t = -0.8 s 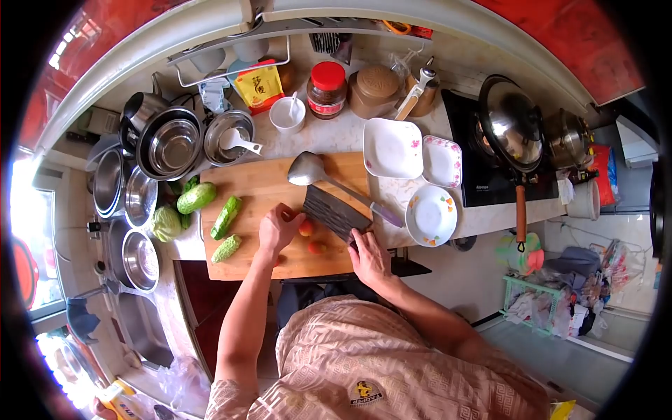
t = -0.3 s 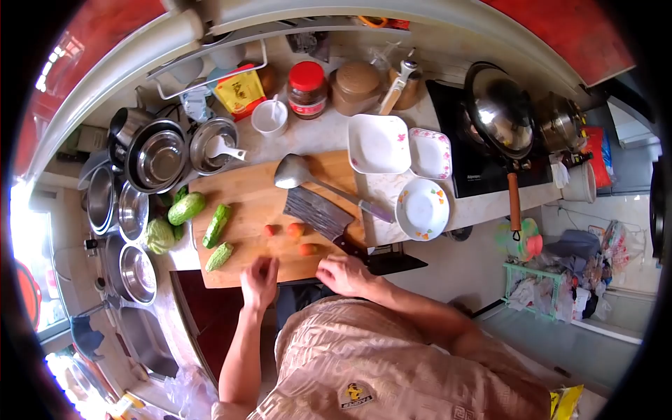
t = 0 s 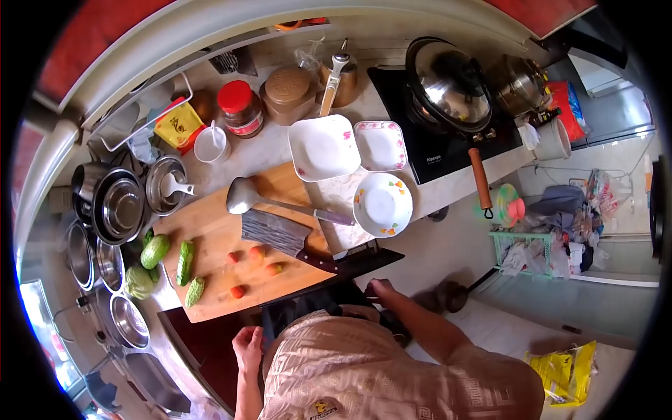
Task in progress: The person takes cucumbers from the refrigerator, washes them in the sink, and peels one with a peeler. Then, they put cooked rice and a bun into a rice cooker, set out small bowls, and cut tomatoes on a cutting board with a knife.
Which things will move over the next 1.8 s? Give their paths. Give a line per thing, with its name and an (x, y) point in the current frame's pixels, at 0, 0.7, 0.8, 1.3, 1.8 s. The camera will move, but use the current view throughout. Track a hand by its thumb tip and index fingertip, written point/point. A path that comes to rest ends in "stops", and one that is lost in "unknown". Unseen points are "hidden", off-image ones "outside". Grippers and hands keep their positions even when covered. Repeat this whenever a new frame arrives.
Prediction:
left hand: (259, 328)/(261, 332) (280, 323)/(280, 322) (283, 323)/(283, 321) (301, 312)/(302, 308) (392, 299)/(397, 281)
right hand: (365, 282)/(365, 287) (356, 246)/(352, 238) (355, 239)/(350, 233) (350, 225)/(342, 223) (386, 268)/(370, 279)

